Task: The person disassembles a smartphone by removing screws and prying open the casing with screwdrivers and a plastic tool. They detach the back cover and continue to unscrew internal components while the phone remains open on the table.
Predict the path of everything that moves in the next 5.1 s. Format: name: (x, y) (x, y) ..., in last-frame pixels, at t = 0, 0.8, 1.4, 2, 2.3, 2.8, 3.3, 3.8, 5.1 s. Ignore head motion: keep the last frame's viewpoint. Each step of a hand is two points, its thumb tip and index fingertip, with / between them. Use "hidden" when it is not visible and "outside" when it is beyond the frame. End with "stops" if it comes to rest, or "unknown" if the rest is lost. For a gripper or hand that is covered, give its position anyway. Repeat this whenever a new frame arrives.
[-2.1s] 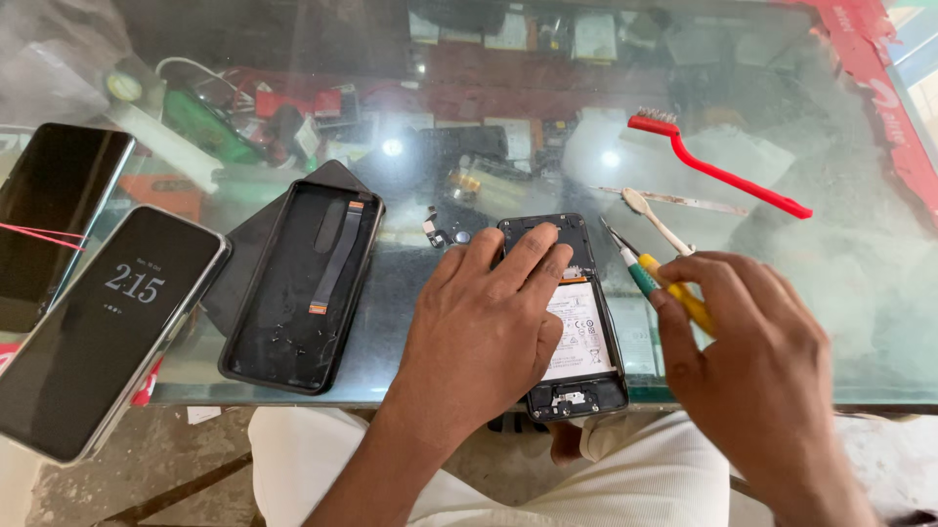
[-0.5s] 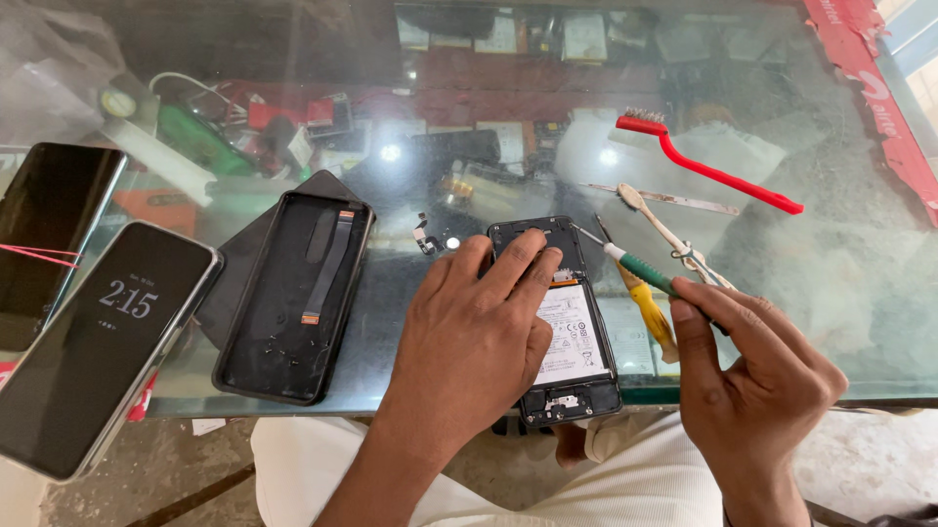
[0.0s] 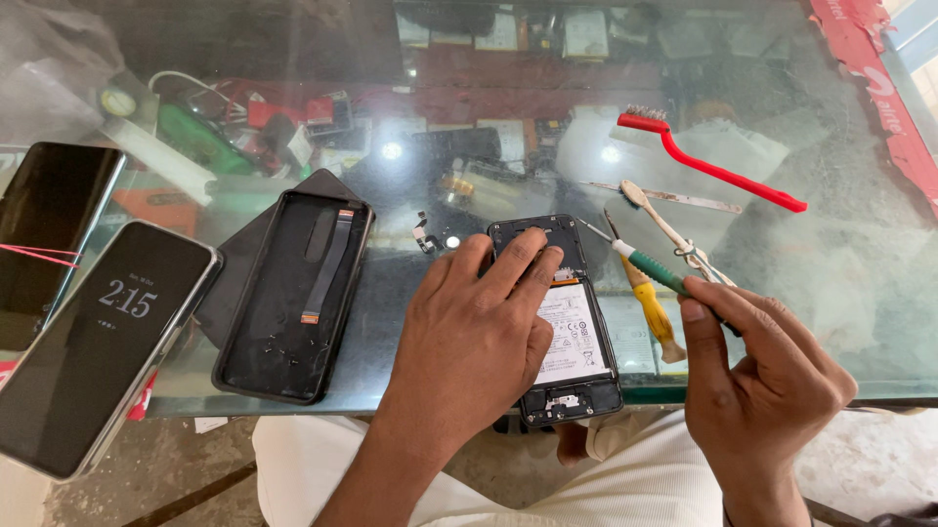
green-handled screwdriver: (658, 274) (544, 256) (669, 260) (713, 250) (713, 255) (704, 256) (697, 254) (699, 256) (746, 270)
black motherboard cover plate: (553, 239) (553, 239) (553, 239) (566, 243) (560, 240) (565, 246) (573, 223) (583, 196) (491, 157)
opened smartphone with white battery: (563, 322) (546, 318) (546, 318) (560, 320) (550, 314) (546, 316) (544, 319) (541, 307) (548, 307)
left hand: (537, 319)/(547, 253) (450, 250)/(452, 220) (445, 256)/(445, 250) (578, 278)/(550, 232) (550, 274)/(519, 233) (549, 273)/(518, 244) (549, 262)/(520, 251) (553, 183)/(534, 191) (541, 427)/(523, 390)
right hand: (694, 295)/(704, 277) (585, 269)/(581, 251) (709, 283)/(722, 265) (761, 279)/(767, 268) (752, 275)/(758, 267) (746, 272)/(759, 256) (739, 271)/(748, 255) (739, 272)/(748, 256) (780, 308)/(794, 300)

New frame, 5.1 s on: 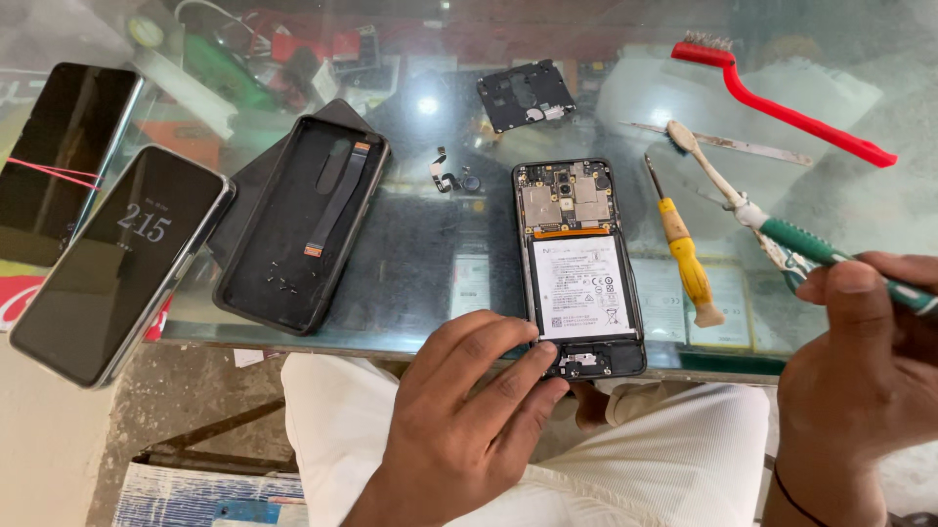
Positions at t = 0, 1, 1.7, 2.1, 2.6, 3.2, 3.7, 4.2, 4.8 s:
green-handled screwdriver: (806, 244) (846, 247) (840, 246) (893, 225) (799, 353) (816, 367) (828, 326) (816, 270) (802, 259)
opened smartphone with white battery: (577, 269) (584, 246) (584, 244) (585, 239) (585, 236) stops
left hand: (559, 391)/(543, 351) (572, 376)/(581, 335) (575, 370)/(575, 320) (555, 355)/(550, 309) (554, 362)/(578, 317) (586, 347)/(581, 325) (469, 292)/(453, 283) (463, 240)/(455, 243) (453, 203)/(443, 199)
right hand: (841, 289)/(859, 281) (868, 309)/(861, 288) (872, 306)/(878, 283) (926, 301)/(903, 275) (826, 375)/(848, 365) (840, 395)/(867, 392) (886, 369)/(903, 333) (844, 305)/(860, 290) (839, 293)/(844, 282)

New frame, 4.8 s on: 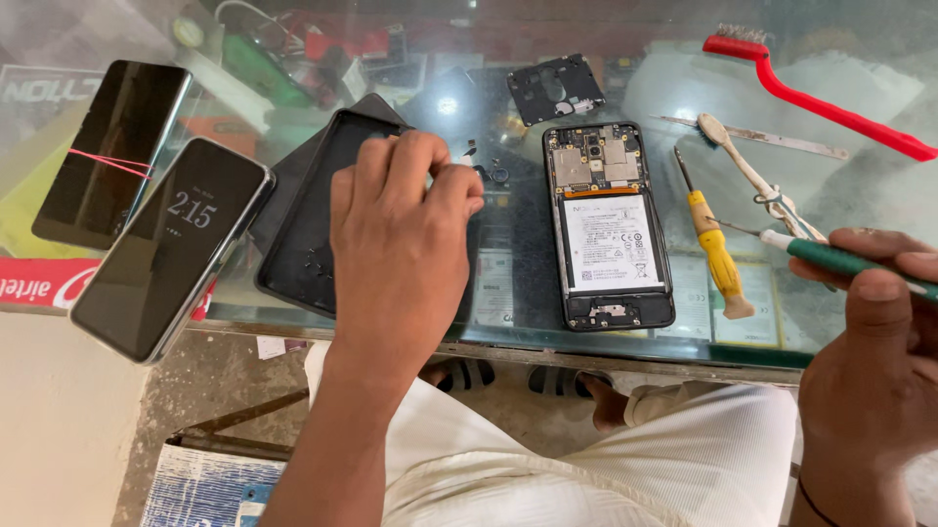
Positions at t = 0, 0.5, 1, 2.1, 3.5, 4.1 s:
green-handled screwdriver: (832, 259) (834, 257) (856, 259) (797, 325) hidden (698, 320)
left hand: (479, 200)/(469, 196) (484, 142)/(479, 152) (587, 321)/(584, 285) (591, 348)/(575, 294) stops
right hand: (872, 294)/(877, 283) (865, 271)/(885, 278) (910, 273)/(925, 270) (811, 312)/(903, 278) (746, 368)/(659, 318) (670, 346)/(693, 275)

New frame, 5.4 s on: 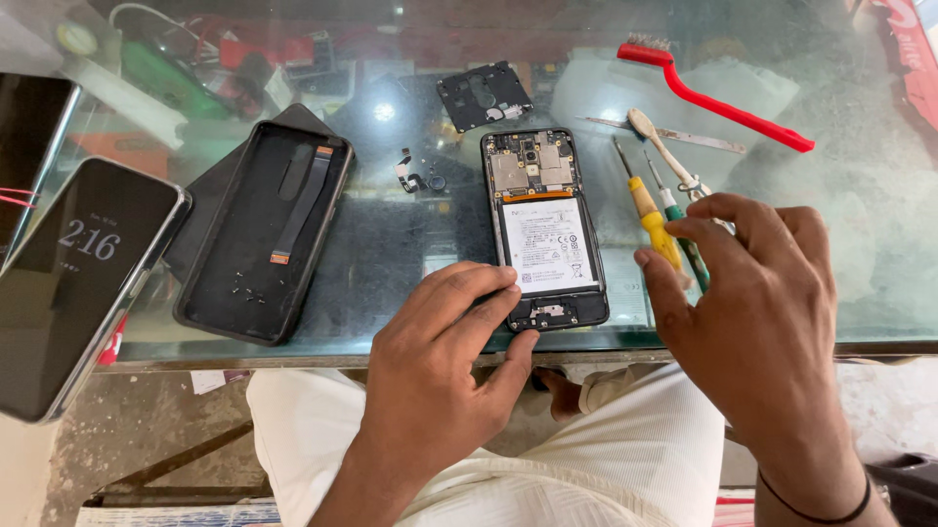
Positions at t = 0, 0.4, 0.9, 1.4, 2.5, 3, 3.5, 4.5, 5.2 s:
yellow-handled screwdriver: (652, 222) (727, 222) (736, 312) (724, 305) (723, 307) (722, 303) (724, 307) (623, 302) (655, 299)
right hand: (657, 258)/(678, 235) (724, 237)/(740, 214) (717, 315)/(723, 292) (701, 307)/(712, 290) (703, 310)/(711, 293) (701, 307)/(711, 289) (702, 310)/(710, 292) (632, 318)/(634, 310) (643, 342)/(620, 286)

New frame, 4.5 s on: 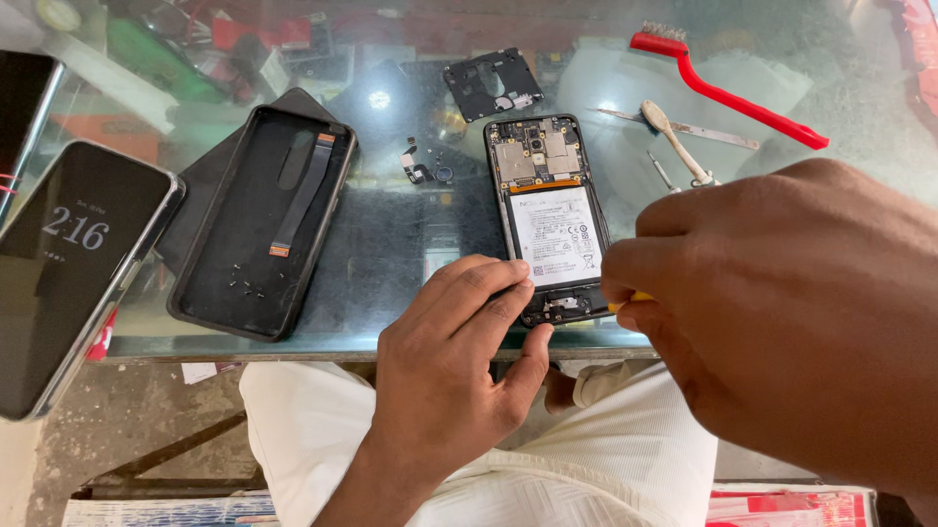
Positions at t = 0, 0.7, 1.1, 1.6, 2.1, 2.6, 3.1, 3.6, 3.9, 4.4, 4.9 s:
yellow-handled screwdriver: (633, 300) (665, 297) (677, 308) (688, 302) (689, 308) (703, 312) (700, 340) (714, 356) (721, 351) (735, 357) (743, 379)
left hand: (543, 329)/(526, 289) (538, 329)/(524, 293) (539, 329)/(525, 290) (536, 329)/(522, 290) (535, 329)/(518, 291) (533, 329)/(516, 291) (535, 328)/(517, 289) (533, 325)/(518, 287) (536, 321)/(519, 278) (577, 311)/(578, 290) (538, 283)/(534, 275)
right hand: (638, 315)/(640, 306) (648, 339)/(625, 282) (625, 328)/(627, 240) (638, 314)/(647, 234) (648, 312)/(637, 251) (638, 327)/(645, 250) (645, 354)/(660, 290) (679, 350)/(674, 323) (690, 345)/(700, 318) (701, 346)/(733, 339) (709, 368)/(737, 359)

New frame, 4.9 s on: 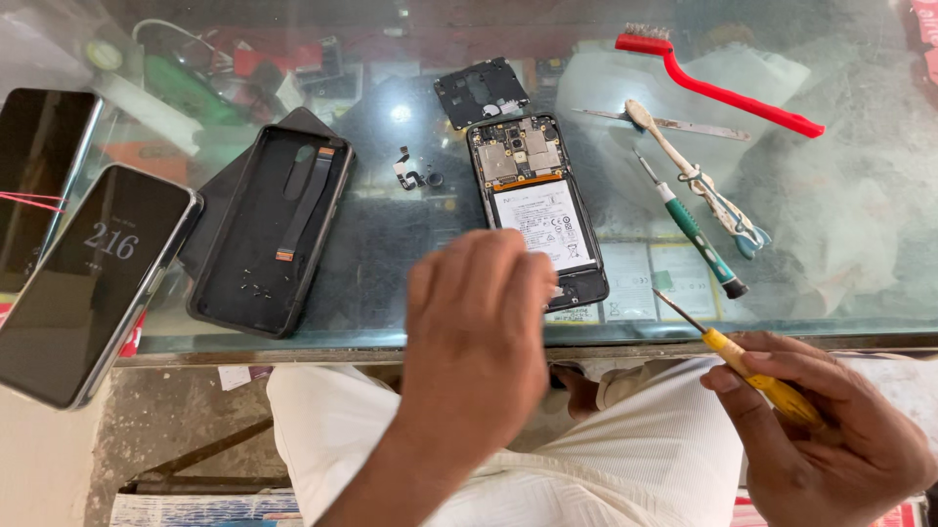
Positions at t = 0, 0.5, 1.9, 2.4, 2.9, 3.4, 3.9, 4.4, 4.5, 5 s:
yellow-handled screwdriver: (758, 378) (725, 357) (670, 267) (628, 280) (635, 280) (687, 269) (691, 278) (724, 311) (730, 319) (715, 335)
left hand: (538, 284)/(534, 277) (439, 208)/(435, 207) (554, 317)/(545, 307) (558, 319)/(550, 309) (558, 321)/(549, 307) (556, 319)/(548, 306) (556, 318)/(547, 305) (551, 316)/(549, 303) (550, 316)/(547, 303) (541, 312)/(539, 296)
right hand: (722, 367)/(751, 357) (698, 353)/(718, 324) (654, 273)/(712, 287) (670, 275)/(686, 242) (670, 284)/(648, 230) (664, 287)/(643, 220) (624, 287)/(602, 224) (674, 316)/(689, 281) (691, 323)/(711, 296) (680, 338)/(703, 322)

